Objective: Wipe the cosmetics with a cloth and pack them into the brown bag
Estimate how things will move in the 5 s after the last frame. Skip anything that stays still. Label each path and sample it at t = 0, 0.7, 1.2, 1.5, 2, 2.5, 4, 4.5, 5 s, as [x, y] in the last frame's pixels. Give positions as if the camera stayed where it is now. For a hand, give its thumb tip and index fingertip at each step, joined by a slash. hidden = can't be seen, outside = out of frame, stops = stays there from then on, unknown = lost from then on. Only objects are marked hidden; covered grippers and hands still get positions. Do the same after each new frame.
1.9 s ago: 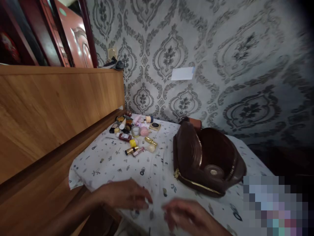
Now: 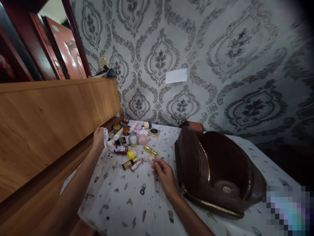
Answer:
gold square compact with black circle: [154, 132] [154, 132] [154, 132] [158, 134] [157, 136] [157, 156] [157, 172] [154, 175] [165, 169]
white wiping cloth: [105, 138] hidden hidden hidden hidden [152, 158] [142, 185] [141, 183] [147, 177]
left hand: [108, 126]/[107, 124] [139, 135]/[137, 133] [153, 130]/[152, 126] [159, 136]/[159, 132] [161, 133]/[160, 129] [161, 166]/[155, 153] [151, 159]/[154, 167] [146, 157]/[146, 163] [152, 163]/[154, 166]
right hand: [154, 161]/[152, 162] [154, 161]/[152, 162] [154, 161]/[152, 163] [155, 161]/[152, 163] [155, 161]/[153, 163] [146, 168]/[151, 157] [156, 175]/[157, 170] [156, 175]/[155, 173] [169, 170]/[167, 168]

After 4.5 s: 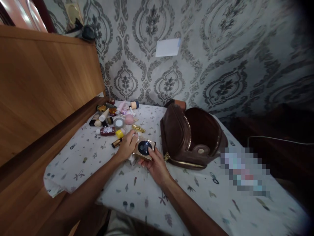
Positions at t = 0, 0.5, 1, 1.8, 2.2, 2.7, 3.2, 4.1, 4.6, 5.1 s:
gold square compact with black circle: [145, 148] [155, 142] [146, 144] [154, 141] [155, 139] [155, 140] [143, 147] [146, 151] [153, 155] [157, 148]
white wiping cloth: [132, 156] [138, 150] [136, 145] [143, 142] [147, 148] [150, 154] [130, 144] [131, 144] [153, 144] [160, 157]
left hand: [137, 133]/[136, 139] [143, 138]/[144, 141] [139, 137]/[143, 132] [141, 142]/[147, 137] [144, 148]/[153, 144] [148, 154]/[155, 150] [137, 132]/[137, 130] [138, 134]/[143, 131] [149, 142]/[160, 141] [159, 171]/[168, 166]
right hand: [147, 147]/[145, 146] [158, 142]/[156, 141] [154, 143]/[147, 138] [160, 140]/[156, 137] [159, 139]/[155, 139] [159, 139]/[152, 138] [152, 143]/[145, 141] [154, 144]/[146, 142] [160, 140]/[147, 148] [161, 141]/[150, 150]

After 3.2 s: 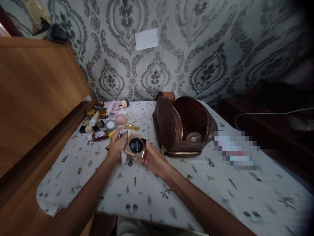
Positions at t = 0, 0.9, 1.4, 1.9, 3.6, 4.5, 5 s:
gold square compact with black circle: [136, 146] [139, 150] [146, 153] [149, 145] [142, 150] [150, 158] [153, 147]
white wiping cloth: [124, 146] [123, 146] [145, 141] [154, 154] [133, 148] [150, 153] [154, 170]
left hand: [129, 132]/[129, 130] [129, 134]/[134, 130] [141, 141]/[152, 137] [155, 168]/[163, 162] [133, 152]/[138, 139] [139, 156]/[153, 146] [141, 172]/[158, 162]
right hand: [145, 140]/[138, 139] [147, 141]/[139, 140] [152, 136]/[141, 147] [153, 137]/[144, 148] [147, 141]/[144, 142] [152, 140]/[144, 142] [160, 137]/[146, 138]

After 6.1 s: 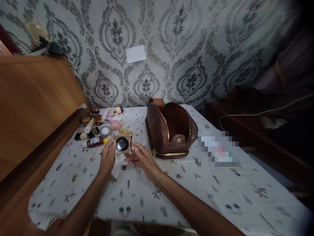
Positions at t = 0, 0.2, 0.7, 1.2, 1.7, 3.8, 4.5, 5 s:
gold square compact with black circle: [123, 144] [123, 146] [125, 158] [162, 142] [165, 111] [168, 116] stops
white wiping cloth: [118, 162] [117, 165] [114, 173] [118, 164] [123, 166] [119, 149] [117, 149] [97, 124]
left hand: [116, 140]/[118, 138] [116, 141]/[118, 139] [117, 146]/[120, 143] [116, 143]/[118, 141] [123, 146]/[122, 144] [118, 143]/[121, 141] [114, 143]/[115, 149] [100, 117]/[102, 123]
right hand: [133, 147]/[130, 143] [136, 144]/[130, 146] [131, 155]/[123, 168] [178, 136]/[166, 134] [167, 111]/[165, 101] [113, 156]/[121, 151] [121, 154]/[120, 152] [125, 148]/[123, 151]

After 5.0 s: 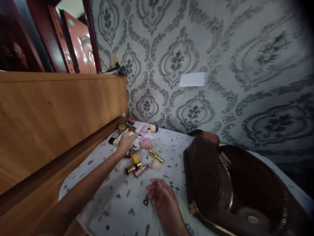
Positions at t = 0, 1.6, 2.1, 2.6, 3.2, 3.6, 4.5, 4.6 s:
white wiping cloth: [133, 138] hidden [128, 135] [157, 187] [160, 184] [169, 201] [166, 199] [168, 202]
dark red jar with rose-gold lid: [131, 122] [132, 122] [146, 128] [161, 184] [167, 189] [170, 192] stops
left hand: [137, 132]/[137, 138] [137, 120]/[134, 119] [149, 125]/[148, 123] [162, 190]/[164, 173] [160, 177]/[163, 171] [171, 203]/[181, 192] [170, 204]/[171, 182] [171, 207]/[175, 186]

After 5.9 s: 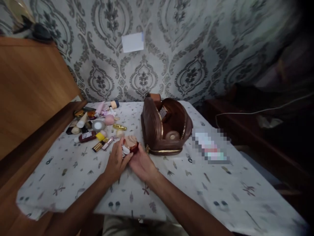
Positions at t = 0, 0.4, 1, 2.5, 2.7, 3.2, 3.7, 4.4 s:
white wiping cloth: [126, 150] [118, 146] [117, 144] [117, 148] [114, 146] [114, 147] [113, 149] [124, 150]
dark red jar with rose-gold lid: [131, 145] [127, 148] [126, 147] [126, 146] [120, 160] [127, 149] [124, 150] [133, 148]
left hand: [130, 152]/[125, 137] [120, 149]/[121, 140] [116, 144]/[121, 138] [119, 147]/[120, 145] [116, 144]/[116, 143] [116, 144]/[117, 143] [117, 145]/[117, 143] [125, 152]/[128, 149]
right hand: [136, 138]/[129, 140] [127, 148]/[126, 145] [127, 146]/[127, 144] [127, 146]/[127, 143] [121, 154]/[122, 146] [133, 140]/[123, 144] [128, 144]/[125, 145] [138, 138]/[131, 143]

